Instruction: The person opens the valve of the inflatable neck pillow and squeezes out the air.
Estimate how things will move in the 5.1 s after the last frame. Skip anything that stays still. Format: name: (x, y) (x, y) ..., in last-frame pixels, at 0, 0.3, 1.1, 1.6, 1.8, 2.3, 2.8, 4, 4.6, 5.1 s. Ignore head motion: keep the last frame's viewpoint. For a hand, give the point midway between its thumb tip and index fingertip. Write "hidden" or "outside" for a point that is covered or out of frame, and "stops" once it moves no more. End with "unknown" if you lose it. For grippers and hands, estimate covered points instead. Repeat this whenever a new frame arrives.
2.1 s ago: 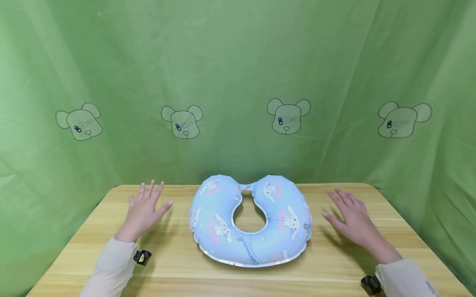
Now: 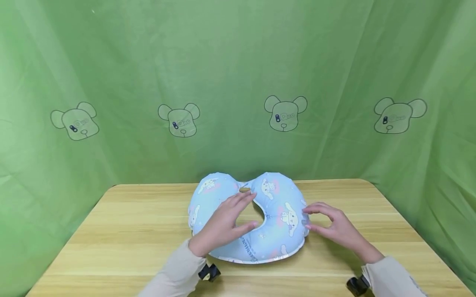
light blue inflatable neck pillow: (254, 238) (254, 238) (242, 235) stops
left hand: (268, 207) (281, 209) (312, 219) (312, 223) stops

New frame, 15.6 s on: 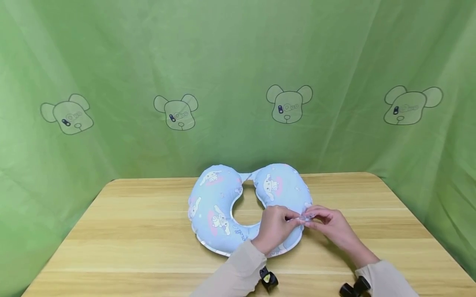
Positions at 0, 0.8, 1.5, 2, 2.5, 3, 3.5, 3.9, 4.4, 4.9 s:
light blue inflatable neck pillow: (241, 232) (238, 232) (238, 231) (238, 231) (237, 232) (237, 232) (237, 231) (237, 231) (235, 231) (254, 238)
left hand: (313, 218) (308, 221) (305, 222) (303, 223) (301, 224) (300, 224) (300, 225) (299, 223) (299, 223) (282, 214)
right hand: (314, 219) (312, 223) (308, 227) (308, 225) (306, 225) (306, 225) (306, 226) (304, 224) stops

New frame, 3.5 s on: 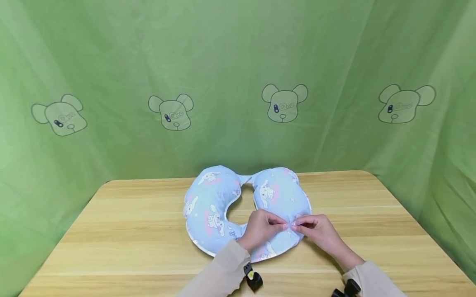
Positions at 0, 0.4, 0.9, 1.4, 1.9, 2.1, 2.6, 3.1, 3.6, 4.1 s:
light blue inflatable neck pillow: (234, 231) (234, 231) (232, 231) (251, 238) (247, 233) stops
left hand: (297, 224) (296, 222) (295, 222) (279, 214) (237, 197) (228, 190) (226, 191) (228, 200) (232, 207) (234, 210)

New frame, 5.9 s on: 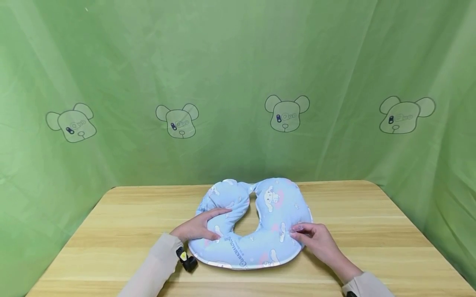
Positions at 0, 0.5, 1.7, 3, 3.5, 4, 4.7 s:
left hand: (237, 222) (236, 223) (236, 225) (234, 228) (234, 228) (235, 220) (238, 212)

